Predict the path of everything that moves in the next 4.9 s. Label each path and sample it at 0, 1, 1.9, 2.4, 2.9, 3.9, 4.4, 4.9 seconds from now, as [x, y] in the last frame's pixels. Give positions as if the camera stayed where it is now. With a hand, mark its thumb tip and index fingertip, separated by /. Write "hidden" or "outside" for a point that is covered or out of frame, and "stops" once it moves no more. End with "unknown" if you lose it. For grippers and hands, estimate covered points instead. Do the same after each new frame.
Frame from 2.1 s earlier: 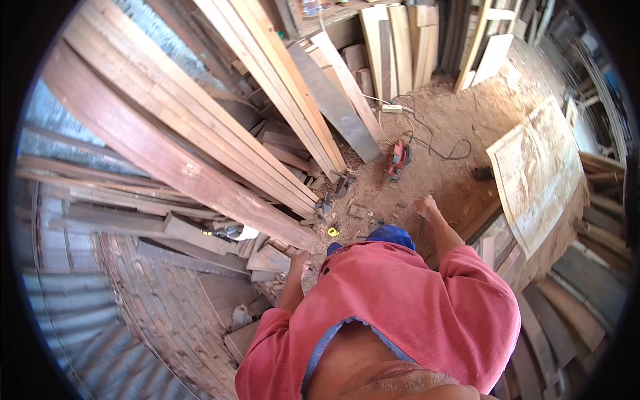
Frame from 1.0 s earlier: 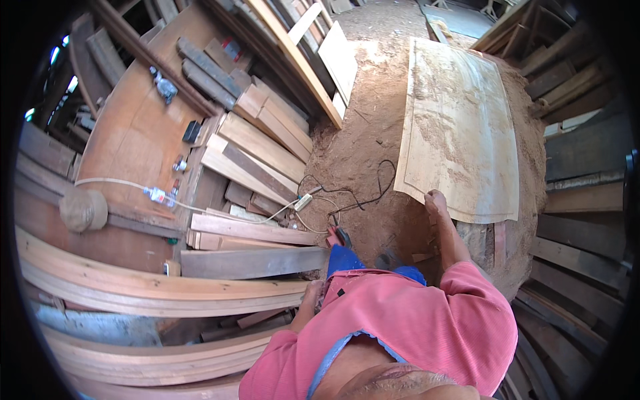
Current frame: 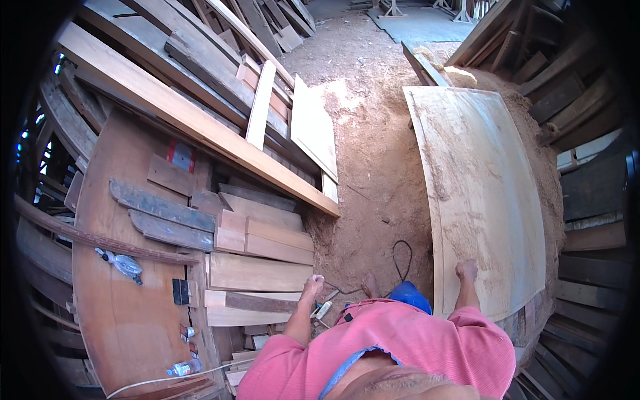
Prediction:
left hand: [322, 278]/[321, 277] [319, 181]/[318, 184] [328, 101]/[331, 106] [312, 61]/[311, 61] [329, 37]/[329, 41] outside outside outside
right hand: [463, 265]/[472, 263] [379, 110]/[383, 113] [375, 53]/[376, 56] [376, 62]/[377, 65] [372, 24]/[374, 26] [375, 10]/[375, 12] [384, 9]/[384, 11] [372, 10]/[371, 11]

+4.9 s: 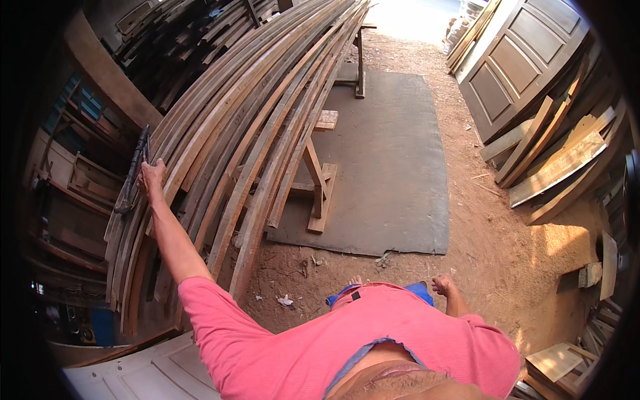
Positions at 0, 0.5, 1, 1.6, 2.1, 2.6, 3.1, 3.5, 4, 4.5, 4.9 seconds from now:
black metal pincers: [144, 150] [145, 144] [223, 163] [483, 283] [492, 357] [477, 373] [529, 365] [554, 366] [551, 362] [574, 356] [589, 344]
left hand: [159, 160]/[144, 161] [158, 156]/[154, 153] [199, 140]/[201, 142] [469, 278]/[467, 274] [494, 309]/[495, 301] [503, 289]/[503, 283] [541, 313]/[537, 309] [532, 309]/[529, 307] [574, 311]/[575, 307] [595, 301]/[598, 293] [597, 295]/[599, 286]
right hand: [433, 279]/[432, 283] [427, 264]/[427, 265] [424, 261]/[425, 265] [447, 284]/[449, 280] [481, 353]/[475, 357] [462, 371]/[459, 370] [514, 366]/[511, 368] [545, 368]/[542, 367] [540, 363]/[538, 362] [564, 359]/[563, 361] [583, 346]/[581, 347]

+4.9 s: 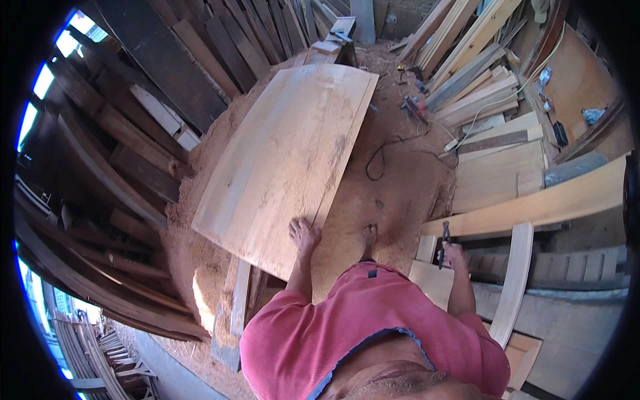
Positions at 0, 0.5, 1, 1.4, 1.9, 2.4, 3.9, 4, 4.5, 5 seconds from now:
black metal pincers: [444, 243] [456, 232] [456, 118] [422, 88] [381, 58] [340, 55] [319, 53] [319, 55] [324, 59] [329, 66]
left hand: [318, 229]/[300, 218] [343, 146]/[328, 140] [339, 135]/[322, 138] [338, 128]/[320, 134] [333, 128]/[315, 133] [350, 100]/[336, 108] [320, 56]/[325, 54] [319, 57]/[324, 54] [322, 52]/[329, 56] [331, 59]/[335, 64]
right hand: [444, 242]/[443, 246] [452, 231]/[451, 236] [458, 121]/[458, 124] [425, 88]/[424, 90] [388, 61]/[385, 60] [345, 54]/[344, 55] [325, 47]/[324, 52] [325, 47]/[324, 52] [334, 56]/[337, 55] [338, 57]/[337, 61]

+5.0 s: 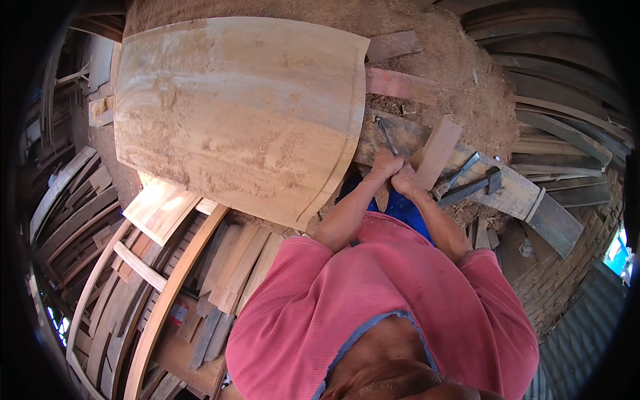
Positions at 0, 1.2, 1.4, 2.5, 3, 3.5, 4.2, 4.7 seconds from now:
black metal pincers: [389, 143] [392, 144] [394, 139] [387, 144] [398, 137] [393, 107] [371, 105] [368, 81]
left hand: [402, 153]/[396, 155] [400, 151]/[395, 157] [406, 142]/[404, 150] [398, 155]/[393, 159] [394, 141]/[377, 122] [391, 111]/[392, 105] [390, 108]/[368, 82] [387, 88]/[376, 67]
right hand: [392, 170]/[395, 163] [394, 171]/[398, 162] [398, 165]/[399, 161] [390, 174]/[395, 167] [407, 158]/[408, 144] [394, 112]/[394, 97] [362, 84]/[364, 91] [348, 54]/[351, 59]

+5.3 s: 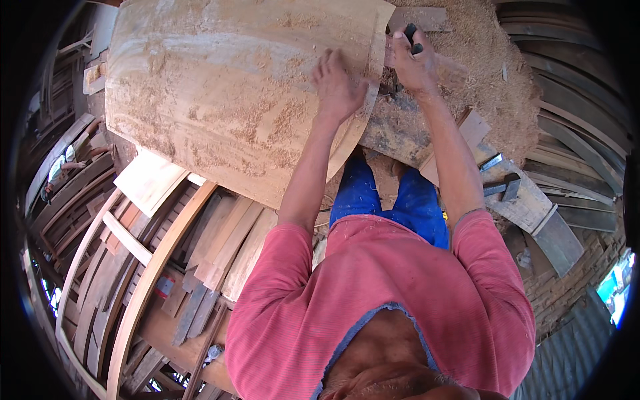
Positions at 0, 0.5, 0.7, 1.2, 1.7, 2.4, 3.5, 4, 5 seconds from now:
black metal pincers: [411, 45] [396, 52] [416, 71] [405, 60] [400, 58] [414, 83] [389, 57] [419, 76] [412, 101]
left hand: [367, 85]/[342, 51] [352, 86]/[328, 63] [351, 86]/[326, 63] [386, 76]/[360, 31] [354, 70]/[332, 47] [411, 88]/[415, 73] [352, 101]/[333, 78] [360, 106]/[335, 77] [396, 106]/[404, 114]
right hand: [396, 36]/[397, 35] [386, 15]/[387, 26] [408, 62]/[405, 58] [407, 24]/[407, 34] outside [424, 81]/[421, 62] [368, 11]/[374, 22] [416, 66]/[409, 63] [415, 117]/[425, 89]

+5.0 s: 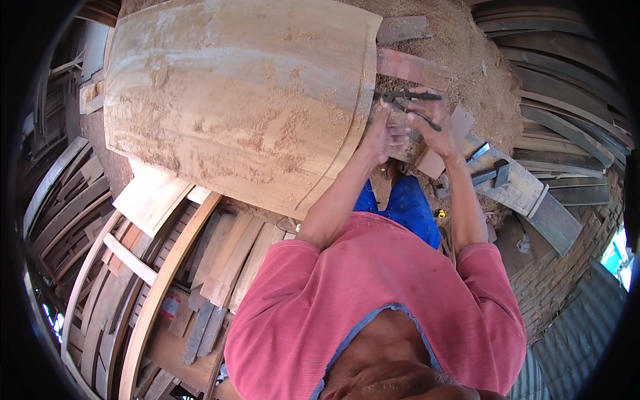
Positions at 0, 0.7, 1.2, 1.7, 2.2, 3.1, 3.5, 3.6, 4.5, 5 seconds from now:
black metal pincers: [405, 102] [402, 115] [401, 123] [395, 128] [398, 133] [393, 135] [398, 133] [403, 129] [400, 136] [399, 130]
left hand: [390, 108]/[398, 115] [408, 96]/[413, 109] [412, 107]/[417, 121] [408, 136]/[408, 136] [402, 126]/[406, 138] [401, 150]/[397, 141] [398, 129]/[401, 140] [387, 118]/[396, 133] [410, 151]/[406, 149] [411, 133]/[413, 147]
right hand: [409, 115]/[415, 90] [407, 102]/[405, 115] [397, 120]/[398, 126] [393, 161]/[391, 157] [395, 155]/[396, 151] [385, 163]/[382, 163] [394, 160]/[394, 160] [402, 144]/[402, 149] [397, 164]/[400, 162] [404, 160]/[403, 152]

